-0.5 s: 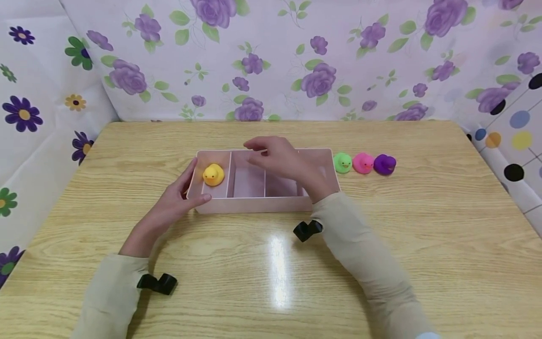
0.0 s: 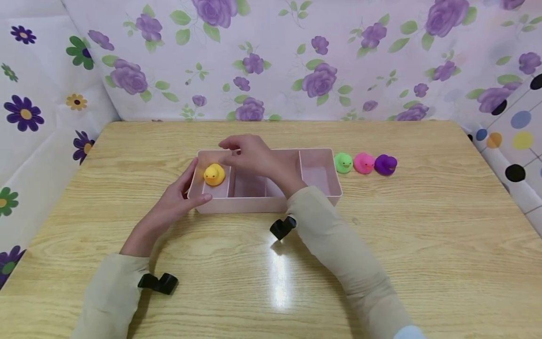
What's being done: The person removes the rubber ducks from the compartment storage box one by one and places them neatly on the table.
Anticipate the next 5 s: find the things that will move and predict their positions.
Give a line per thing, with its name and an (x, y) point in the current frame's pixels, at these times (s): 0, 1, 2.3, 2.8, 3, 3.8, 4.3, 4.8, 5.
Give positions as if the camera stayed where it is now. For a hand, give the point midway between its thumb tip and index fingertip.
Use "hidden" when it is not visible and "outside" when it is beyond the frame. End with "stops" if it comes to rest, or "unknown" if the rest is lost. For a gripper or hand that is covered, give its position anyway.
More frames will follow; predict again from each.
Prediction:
yellow rubber duck: (214, 174) (213, 177) (208, 176) (208, 173) (209, 170) (241, 164) (267, 163) (292, 159) (304, 157)
right hand: (218, 154) (201, 170) (201, 173) (201, 173) (204, 170) (234, 162) (261, 162) (288, 157) (299, 156)

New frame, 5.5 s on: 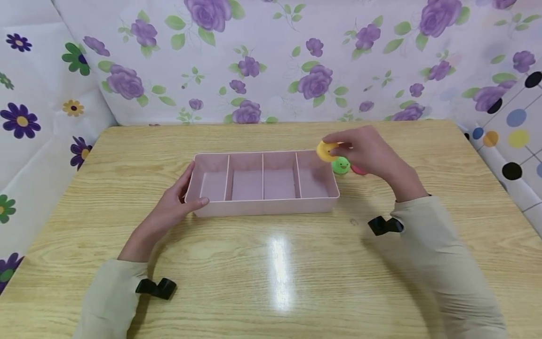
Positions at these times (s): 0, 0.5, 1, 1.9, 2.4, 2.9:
yellow rubber duck: (328, 151) (355, 148) (381, 149) (408, 157) (405, 166) (405, 166)
right hand: (323, 149) (351, 146) (374, 146) (403, 152) (401, 162) (399, 163)

